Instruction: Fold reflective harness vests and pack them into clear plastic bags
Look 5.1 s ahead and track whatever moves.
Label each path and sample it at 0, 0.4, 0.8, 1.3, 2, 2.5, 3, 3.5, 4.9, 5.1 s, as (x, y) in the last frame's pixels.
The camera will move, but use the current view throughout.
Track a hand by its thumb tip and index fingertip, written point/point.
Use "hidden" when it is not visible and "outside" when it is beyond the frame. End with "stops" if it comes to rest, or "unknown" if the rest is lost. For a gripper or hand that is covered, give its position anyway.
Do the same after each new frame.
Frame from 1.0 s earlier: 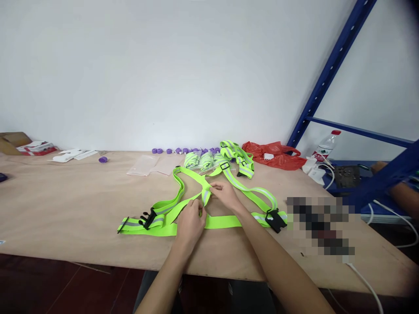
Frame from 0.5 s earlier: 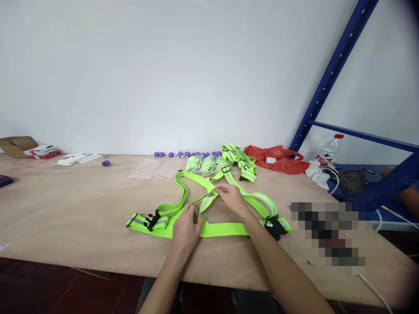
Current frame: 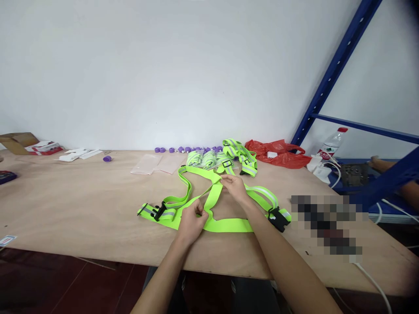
neon green reflective harness vest: (212, 204) (216, 204) (217, 204) (214, 214) (215, 217) (212, 219) (218, 215) (205, 211) (201, 205) (200, 200)
left hand: (205, 212)/(201, 215) (214, 229)/(215, 208) (225, 263)/(225, 230) (245, 293)/(229, 244) (235, 273)/(238, 249) (150, 242)/(148, 221) (166, 228)/(162, 219) (137, 215)/(140, 215) (107, 199)/(118, 199) (95, 202)/(108, 197)

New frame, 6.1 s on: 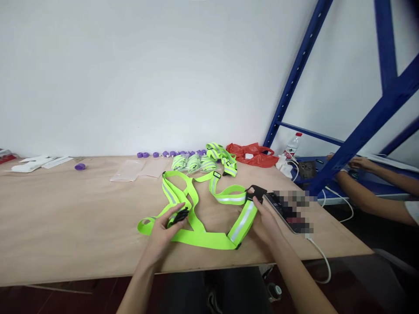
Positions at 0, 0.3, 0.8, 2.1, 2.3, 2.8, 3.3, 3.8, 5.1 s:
left hand: (185, 218)/(184, 203) (194, 234)/(192, 210) (197, 240)/(192, 210) (204, 241)/(200, 214) (204, 237)/(202, 218) (206, 241)/(200, 215) (207, 244)/(199, 211) (181, 241)/(181, 214) (141, 235)/(147, 217)
right hand: (252, 196)/(247, 192) (262, 198)/(249, 195) (232, 228)/(231, 210) (221, 232)/(220, 216) (224, 231)/(222, 215) (221, 233)/(220, 215) (220, 233)/(222, 211) (237, 253)/(234, 228) (252, 227)/(245, 210)

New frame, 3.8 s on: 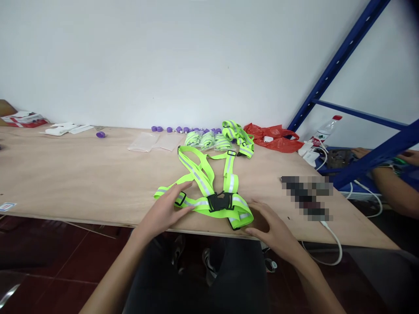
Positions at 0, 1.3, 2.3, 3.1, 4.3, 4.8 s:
neon green reflective harness vest: (209, 188) (210, 182) (207, 191) (210, 198) stops
left hand: (194, 206)/(194, 183) (157, 195)/(163, 182) (173, 227)/(182, 207) (200, 243)/(212, 224) (227, 251)/(237, 229) (227, 243)/(235, 229)
right hand: (246, 225)/(245, 204) (267, 204)/(260, 189) (248, 225)/(241, 205) (243, 232)/(234, 223) (246, 167)/(242, 164) (229, 159)/(224, 158)

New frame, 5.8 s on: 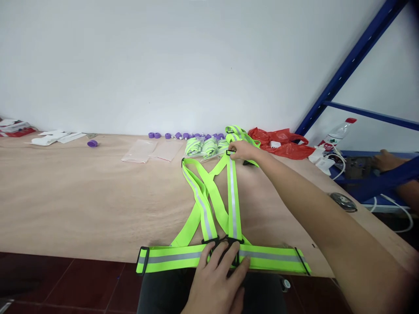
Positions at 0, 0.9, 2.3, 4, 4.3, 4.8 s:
left hand: (244, 283)/(250, 258) (247, 286)/(252, 258) (232, 282)/(241, 259) (245, 278)/(253, 250) stops
right hand: (233, 157)/(229, 152) (230, 158)/(232, 151) (211, 135)/(202, 132) (226, 155)/(229, 154) (225, 147)/(225, 146) (224, 151)/(225, 149)

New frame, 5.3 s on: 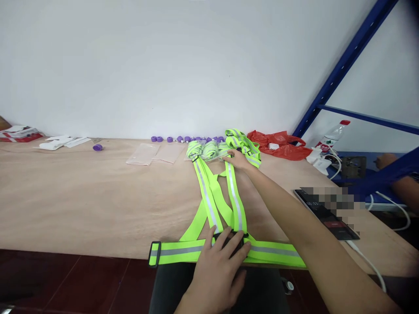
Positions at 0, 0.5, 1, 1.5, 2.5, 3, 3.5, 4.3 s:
neon green reflective harness vest: (224, 216) (223, 219) (225, 221) (221, 216) (225, 221) (230, 224) (230, 224) (230, 220)
left hand: (243, 271)/(253, 244) (247, 276)/(254, 245) (232, 271)/(251, 249) (227, 228)/(238, 210) (217, 205)/(215, 189) (179, 243)/(187, 219) (155, 259)/(149, 251) (157, 254)/(165, 228)
right hand: (222, 157)/(225, 152) (229, 176)/(230, 165) (230, 171)/(236, 157) (227, 171)/(231, 161) (228, 180)/(215, 174) (282, 217)/(271, 203) (338, 295)/(332, 286) (317, 256)/(304, 239)

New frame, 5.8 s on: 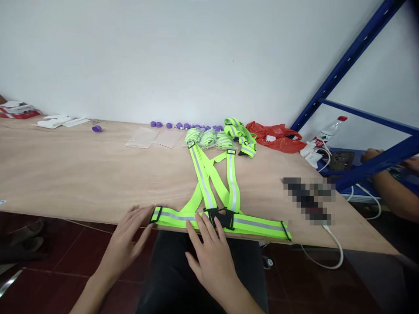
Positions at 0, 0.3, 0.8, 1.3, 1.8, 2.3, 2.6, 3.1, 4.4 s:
neon green reflective harness vest: (217, 199) (219, 198) (220, 197) (222, 196) (221, 196) (222, 196) (229, 196) (228, 195) (224, 197)
left hand: (151, 225)/(155, 206) (154, 225)/(160, 213) (176, 221)/(170, 210) (176, 214)/(178, 217) (160, 209)/(166, 199) (175, 200)/(179, 188) (243, 209)/(256, 198) (254, 232)/(263, 220) (235, 238)/(246, 225)
right hand: (185, 249)/(186, 222) (184, 248)/(185, 222) (189, 242)/(188, 222) (195, 236)/(193, 219) (200, 239)/(201, 219) (198, 241)/(200, 219) (201, 240)/(201, 220) (205, 244)/(202, 231) (283, 237)/(276, 218)

